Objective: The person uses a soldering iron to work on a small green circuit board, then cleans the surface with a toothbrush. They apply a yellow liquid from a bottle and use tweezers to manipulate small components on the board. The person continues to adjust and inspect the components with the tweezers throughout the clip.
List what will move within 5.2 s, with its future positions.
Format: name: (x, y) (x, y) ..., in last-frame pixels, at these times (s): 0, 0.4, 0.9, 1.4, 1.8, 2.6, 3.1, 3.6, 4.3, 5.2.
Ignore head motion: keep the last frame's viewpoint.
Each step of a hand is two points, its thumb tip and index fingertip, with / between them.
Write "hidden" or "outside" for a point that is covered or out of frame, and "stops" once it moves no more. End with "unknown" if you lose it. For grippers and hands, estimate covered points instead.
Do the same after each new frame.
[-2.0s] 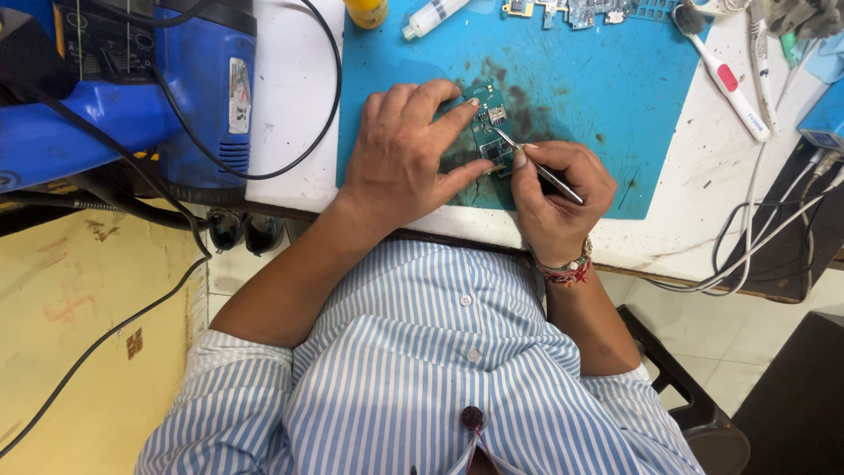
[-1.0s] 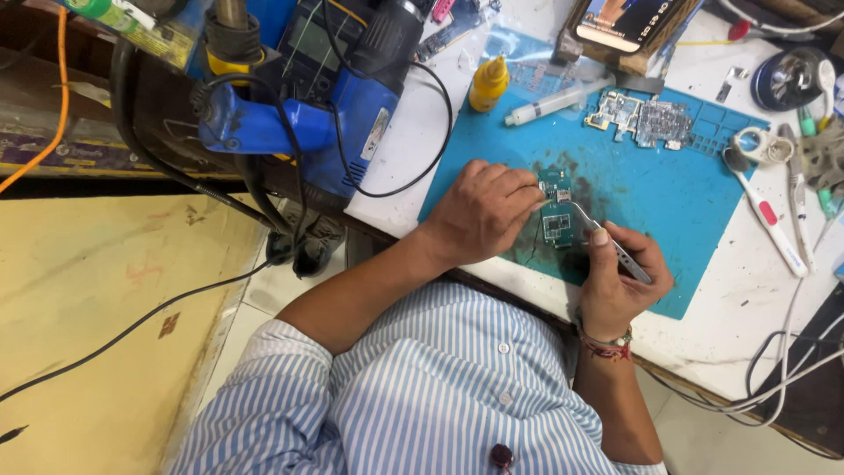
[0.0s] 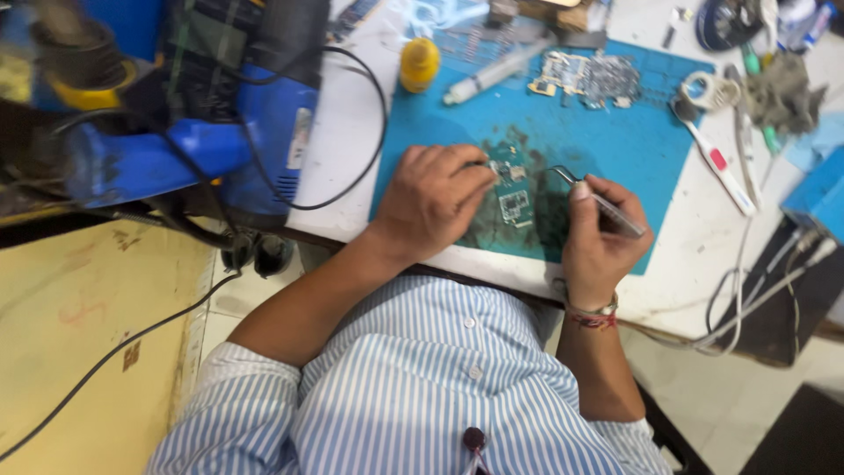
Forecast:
curved metal tweezers: (601, 203) (579, 215) (550, 229) (541, 226) (569, 217) (541, 219) (548, 221) stops
left hand: (488, 188)/(488, 174) (487, 189)/(489, 175) (491, 196)/(484, 184) (491, 197)/(483, 185) (503, 213)/(490, 165) (499, 220)/(494, 158) stops
right hand: (588, 190)/(598, 182) (821, 301)/(830, 292) (529, 224)/(537, 206) (517, 218)/(526, 202) (548, 206)/(555, 195) (520, 203)/(527, 197) (528, 201)/(534, 197) stops

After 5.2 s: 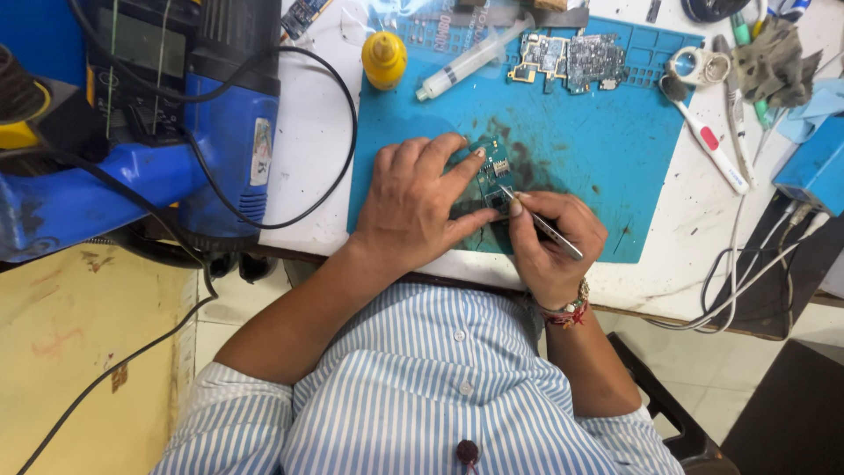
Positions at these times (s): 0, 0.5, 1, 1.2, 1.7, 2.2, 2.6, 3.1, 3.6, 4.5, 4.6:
small green circuit board: (494, 175) (495, 177) (496, 177) (495, 178) (431, 186) (514, 190) (515, 169) (513, 167) stops
curved metal tweezers: (542, 223) (539, 220) (537, 220) (559, 224) (587, 241) (613, 256) (554, 218) (548, 219) stops
left hand: (490, 219)/(477, 157) (491, 220)/(475, 156) (491, 221)/(478, 157) (489, 220)/(474, 154) (433, 222)/(403, 164) (480, 207)/(502, 153) (484, 202)/(497, 148) stops
right hand: (520, 202)/(524, 199) (518, 200)/(525, 197) (516, 202)/(519, 197) (537, 207)/(542, 201) (786, 322)/(789, 317) (597, 242)/(602, 237) (532, 202)/(539, 197) (524, 202)/(532, 198) (528, 200)/(533, 191) stops

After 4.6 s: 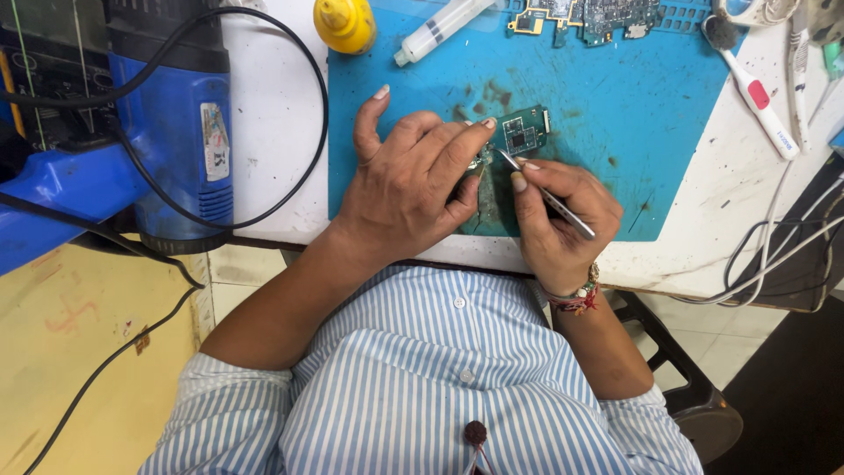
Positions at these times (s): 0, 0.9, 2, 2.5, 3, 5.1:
small green circuit board: (505, 137) (504, 138) (505, 139) (505, 137) (504, 138) (487, 138)
left hand: (477, 177)/(486, 122) (477, 176)/(486, 122) (476, 177)/(486, 124) (475, 175)/(486, 122) (478, 175)/(486, 122) (474, 167)/(466, 149)
right hand: (521, 176)/(527, 170) (522, 175)/(526, 169) (521, 176)/(527, 170) (523, 175)/(527, 168) (523, 176)/(527, 168) (495, 1)/(494, 11)

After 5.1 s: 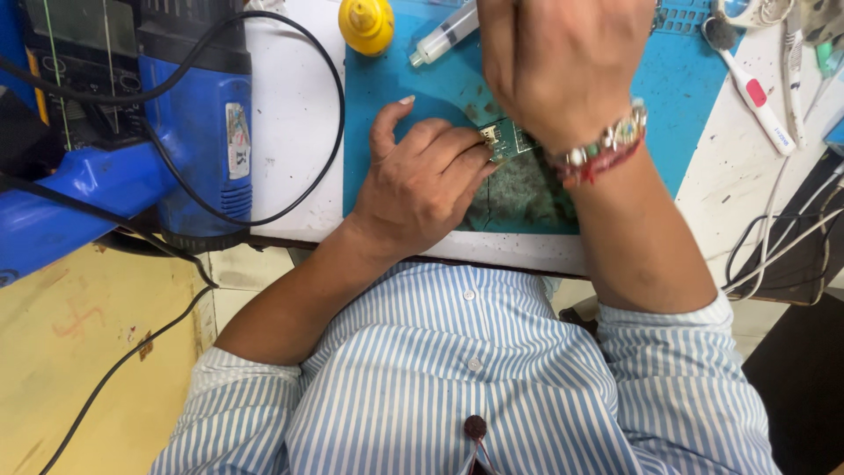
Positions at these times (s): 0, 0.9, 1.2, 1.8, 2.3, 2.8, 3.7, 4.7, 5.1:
left hand: (492, 166)/(485, 149) (491, 171)/(484, 158) (488, 170)/(481, 160) (489, 174)/(483, 162) (494, 176)/(487, 163) (499, 185)/(488, 133) (490, 179)/(484, 136) stops
right hand: (520, 6)/(517, 16) (541, 189)/(556, 166) (536, 191)/(549, 175) (529, 190)/(538, 176) (534, 187)/(540, 176) (535, 182)/(545, 176) (531, 178)/(541, 175) stops

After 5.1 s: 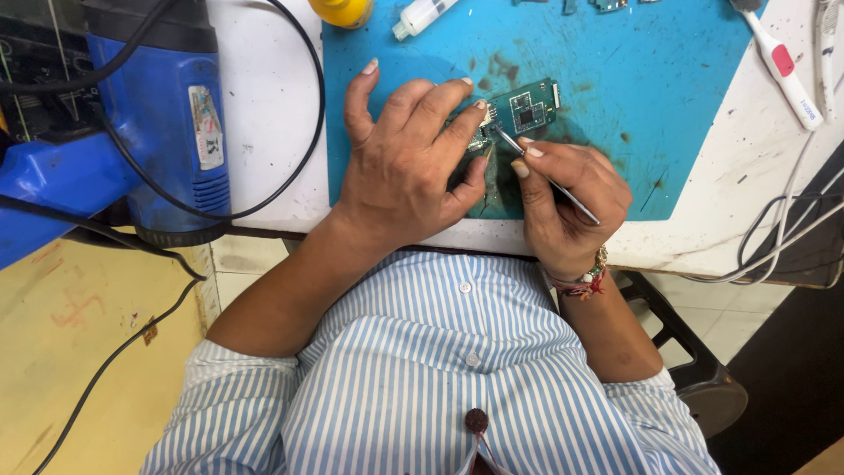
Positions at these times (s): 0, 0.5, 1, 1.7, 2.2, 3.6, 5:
curved metal tweezers: (550, 179) (547, 178) (568, 172) (558, 179) (555, 179) (552, 179) (546, 174)
right hand: (517, 158)/(527, 154) (518, 157)/(527, 155) (539, 154)/(551, 146) (528, 154)/(539, 154) (525, 157)/(536, 158) (522, 155)/(534, 156) (516, 154)/(526, 153)

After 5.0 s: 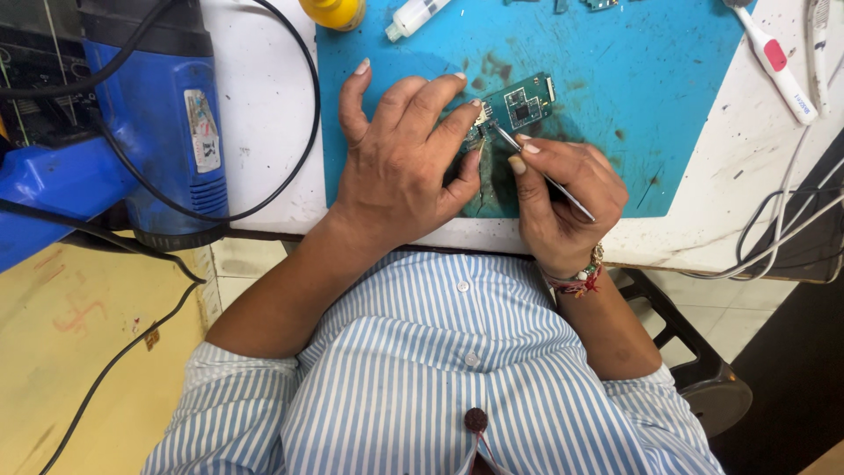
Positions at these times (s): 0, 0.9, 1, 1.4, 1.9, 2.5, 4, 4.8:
curved metal tweezers: (545, 174) (556, 174) (571, 172) (613, 167) (621, 170) (611, 163) (587, 202) (624, 196)
clear plastic syringe: (421, 11) (421, 11) (421, 11) (421, 11) (435, 6) (415, 9) (474, 131) (506, 138)
left hand: (473, 156)/(466, 111) (480, 150)/(482, 132) (478, 146)/(483, 131) (499, 75)/(490, 10) (417, 30)/outside (436, 56)/outside (490, 125)/(482, 91) (515, 129)/(523, 83)
right hand: (514, 155)/(524, 154) (523, 163)/(534, 153) (545, 161)/(558, 149) (592, 154)/(602, 139) (610, 158)/(615, 143) (593, 151)/(603, 137) (535, 179)/(563, 169) (584, 177)/(604, 159)

